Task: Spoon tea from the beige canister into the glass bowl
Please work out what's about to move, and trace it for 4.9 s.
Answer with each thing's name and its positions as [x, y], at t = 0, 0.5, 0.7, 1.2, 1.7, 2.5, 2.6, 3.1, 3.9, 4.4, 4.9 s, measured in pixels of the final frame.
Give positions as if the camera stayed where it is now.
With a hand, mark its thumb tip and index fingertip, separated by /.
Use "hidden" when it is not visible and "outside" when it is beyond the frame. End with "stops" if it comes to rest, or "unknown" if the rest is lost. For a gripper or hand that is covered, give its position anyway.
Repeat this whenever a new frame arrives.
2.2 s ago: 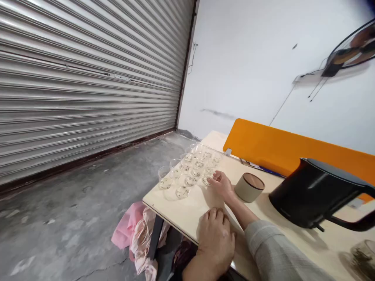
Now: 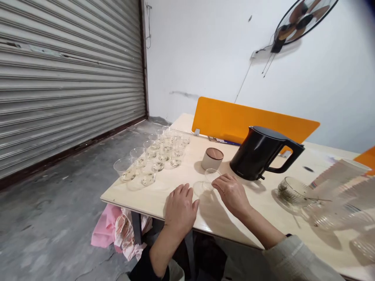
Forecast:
beige canister: [212, 161] [212, 161] [212, 161] [215, 161] [235, 203] [210, 206] [210, 206] [207, 208] [210, 208] stops
round wooden lid: [214, 154] [214, 154] [214, 154] [219, 153] [244, 196] [214, 198] [216, 198] [216, 197] [251, 208] stops
long gold spoon: [313, 199] [313, 199] [313, 199] [313, 199] [313, 199] [313, 199] [313, 199] [313, 199] [313, 199] [295, 200] [268, 201]
left hand: [195, 199]/[194, 190] [195, 199]/[194, 190] [195, 199]/[194, 188] [195, 199]/[195, 188] [209, 211]/[203, 188] [219, 222]/[205, 187] [218, 221]/[206, 187] [212, 216]/[204, 187] [212, 220]/[201, 189] [214, 222]/[203, 188] [216, 224]/[202, 188]
right hand: [214, 183]/[213, 189] [229, 166]/[229, 156] [217, 155]/[222, 146] [213, 156]/[219, 148] [235, 203]/[240, 179] [212, 198]/[215, 181] [208, 204]/[213, 180] [209, 201]/[214, 180] [288, 205]/[295, 201] unknown

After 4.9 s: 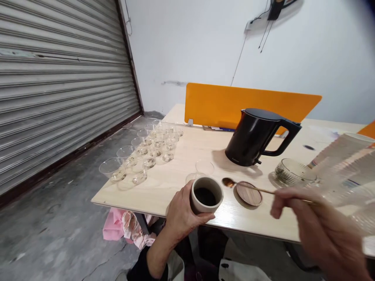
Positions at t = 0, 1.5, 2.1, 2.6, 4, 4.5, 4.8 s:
long gold spoon: [258, 189] [225, 183] [225, 183] [244, 161] [318, 170] [312, 179] [318, 181]
right hand: [279, 202]/[268, 196] [241, 175]/[235, 179] [246, 173]/[240, 176] [263, 164]/[255, 163] [330, 175]/[317, 171] [313, 185]/[315, 181] [246, 198]/[249, 182]

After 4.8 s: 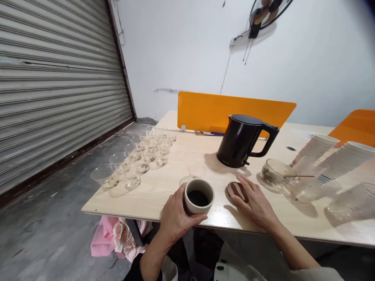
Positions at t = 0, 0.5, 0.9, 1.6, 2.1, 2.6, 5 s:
beige canister: [198, 198] [199, 199] [192, 201] [223, 164] [195, 157] stops
round wooden lid: [236, 191] [220, 191] [195, 195] [229, 156] [197, 147] stops
left hand: [202, 214]/[189, 183] [205, 217]/[191, 184] [202, 211]/[190, 183] [193, 202]/[191, 188] [193, 202]/[192, 188] [193, 203]/[192, 188] [188, 184]/[184, 175]
right hand: [236, 197]/[238, 181] [214, 198]/[212, 176] [190, 200]/[183, 180] [221, 161]/[223, 145] [192, 153]/[192, 142] [206, 149]/[206, 137] unknown

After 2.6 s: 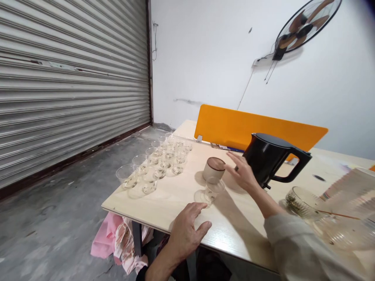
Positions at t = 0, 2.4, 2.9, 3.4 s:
black electric kettle: [267, 160] hidden hidden [313, 257]
left hand: [209, 222]/[209, 206] [207, 200]/[203, 190] [282, 249]/[246, 199] outside/[272, 225]

